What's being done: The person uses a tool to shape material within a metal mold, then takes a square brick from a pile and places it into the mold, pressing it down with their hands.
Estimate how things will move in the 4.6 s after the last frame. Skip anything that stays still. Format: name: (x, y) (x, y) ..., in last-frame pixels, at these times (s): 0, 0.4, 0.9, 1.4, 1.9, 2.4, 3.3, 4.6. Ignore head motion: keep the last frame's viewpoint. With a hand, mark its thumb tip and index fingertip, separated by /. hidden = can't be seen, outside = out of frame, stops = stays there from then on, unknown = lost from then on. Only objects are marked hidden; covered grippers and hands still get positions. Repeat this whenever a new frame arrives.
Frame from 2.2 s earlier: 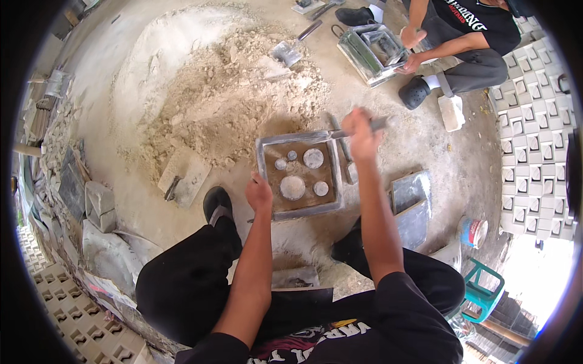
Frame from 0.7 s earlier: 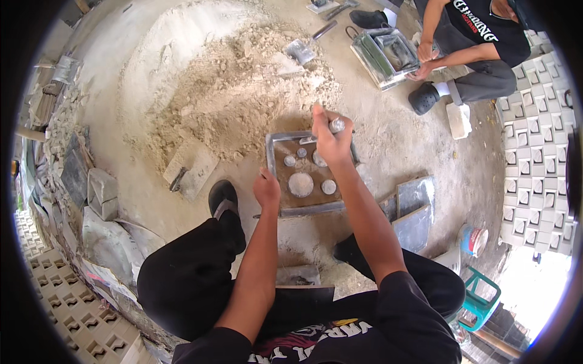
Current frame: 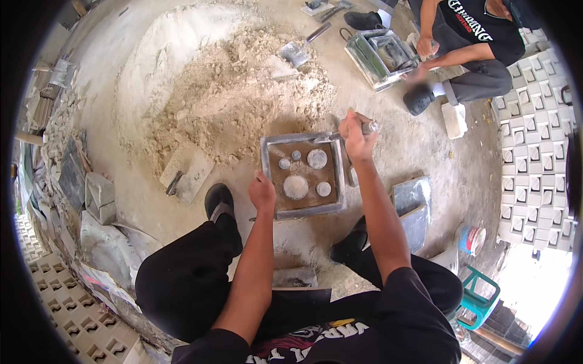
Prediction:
metal tamper with flat head: (344, 134) (360, 137) (360, 139) (358, 137) (352, 136) (343, 137) (336, 146) (348, 134)
left hand: (259, 172)/(265, 182) (257, 172)/(264, 182) (255, 172)/(262, 182) (255, 169)/(261, 179) (257, 171)/(262, 182) (258, 172)/(264, 182) (256, 172)/(262, 182) (271, 169)/(260, 166)
right hand: (353, 113)/(352, 134) (361, 114)/(360, 136) (360, 118)/(359, 140) (351, 117)/(351, 138) (345, 117)/(345, 136) (339, 119)/(340, 138) (323, 121)/(326, 141) (348, 113)/(348, 134)

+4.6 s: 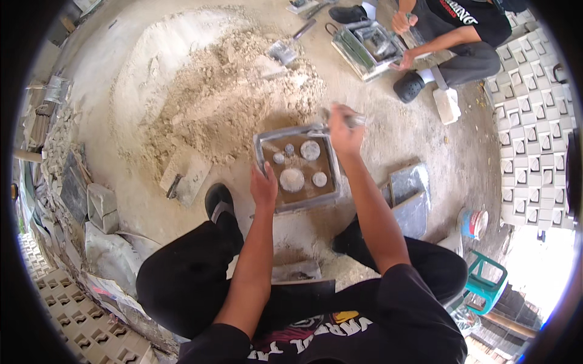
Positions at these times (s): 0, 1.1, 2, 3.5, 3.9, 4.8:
metal tamper with flat head: (337, 123) (332, 168) (365, 183) (316, 150) (315, 146) (319, 155)
left hand: (267, 165)/(256, 163) (267, 191)/(258, 168) (276, 182)/(253, 165) (285, 182)/(261, 163) stops
right hand: (335, 103)/(337, 123) (330, 167)/(331, 166) (368, 138)/(365, 154) (320, 111)/(318, 135) (317, 110)/(313, 132) (314, 125)/(313, 143)

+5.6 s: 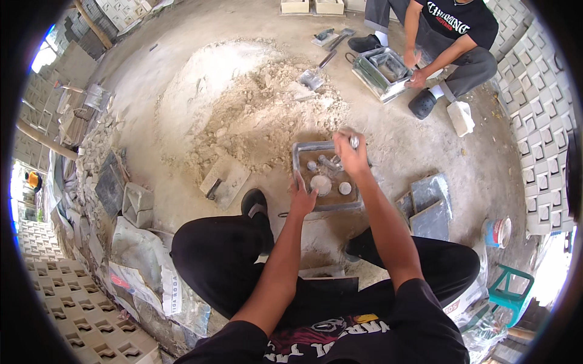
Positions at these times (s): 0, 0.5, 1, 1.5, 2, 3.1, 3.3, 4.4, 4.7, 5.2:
metal tamper with flat head: (343, 153) (351, 153) (348, 155) (328, 147) (385, 156) (389, 200) (385, 196) (372, 179) (373, 174) (373, 174)
right hand: (334, 136)/(332, 140) (340, 136)/(341, 146) (341, 139)/(341, 150) (318, 131)/(320, 142) (435, 139)/(426, 143) (373, 216)/(389, 205) (376, 214)/(379, 208) (368, 197)/(373, 188) (382, 181)/(389, 171) (333, 159)/(338, 148)

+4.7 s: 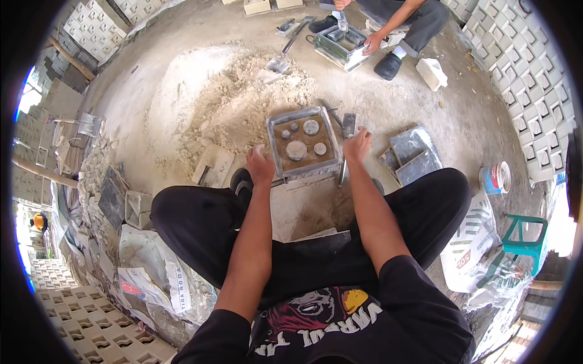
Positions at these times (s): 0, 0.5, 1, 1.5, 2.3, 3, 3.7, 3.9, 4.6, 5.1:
flat square scoop board with handle: (212, 167) (212, 167) (213, 164) (216, 169) (243, 176) (233, 143) (314, 133) (307, 136) (304, 129) (257, 121)
left hand: (264, 154)/(261, 146) (244, 152)/(241, 145) (214, 170)/(208, 164) (213, 180)/(209, 177) (220, 172)/(222, 174) (197, 151)/(197, 150) (268, 132)/(273, 133) (264, 140)/(272, 143) (261, 134)/(277, 143) (213, 145)/(226, 145)
right hand: (353, 138)/(359, 127) (298, 122)/(299, 111) (251, 150)/(247, 143) (238, 170)/(238, 168) (240, 169)/(242, 179) (231, 141)/(240, 147) (309, 131)/(325, 129) (299, 139)/(314, 134) (286, 132)/(306, 124) (250, 120)/(260, 127)

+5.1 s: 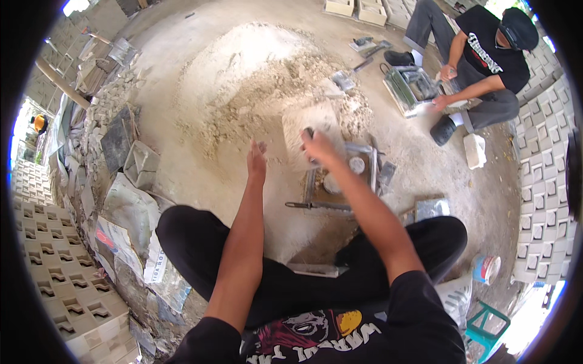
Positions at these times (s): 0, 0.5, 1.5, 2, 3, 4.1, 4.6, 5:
flat square scoop board with handle: (312, 135) (279, 150) (308, 158) (346, 174) (344, 169) (394, 189) (399, 183) (372, 147)
left hand: (255, 138)/(266, 140) (238, 163)/(243, 166) (279, 151)/(284, 156) (323, 161)/(321, 166) (318, 157)/(316, 162) (342, 167)/(344, 171) (344, 170)/(344, 174) (299, 147)/(303, 149)
right hand: (306, 131)/(312, 142) (274, 147)/(279, 154) (302, 153)/(307, 161) (350, 162)/(344, 173) (343, 157)/(339, 164) (390, 182)/(395, 193) (381, 179)/(396, 183) (362, 134)/(370, 148)

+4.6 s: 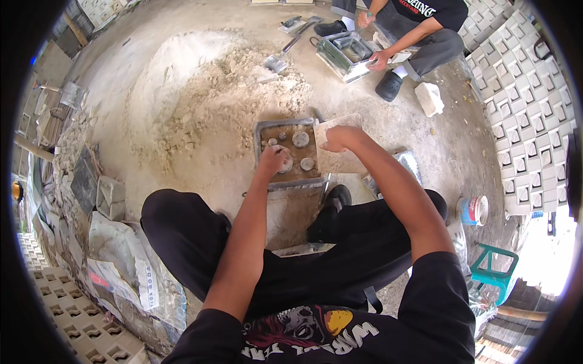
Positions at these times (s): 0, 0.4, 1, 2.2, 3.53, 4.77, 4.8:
flat square scoop board with handle: (342, 146) (301, 118) (223, 173) (315, 139) (317, 109) (226, 142) (225, 143)
left hand: (285, 149)/(287, 153) (236, 140)/(241, 141) (180, 176)/(185, 176) (269, 141)/(273, 141) (263, 120)/(274, 124) (189, 171)/(197, 170) (189, 169)/(196, 169)
right hand: (321, 146)/(339, 146) (287, 109)/(300, 120) (213, 166)/(221, 171) (314, 131)/(321, 143) (305, 103)/(322, 113) (219, 140)/(227, 146) (218, 141)/(226, 147)

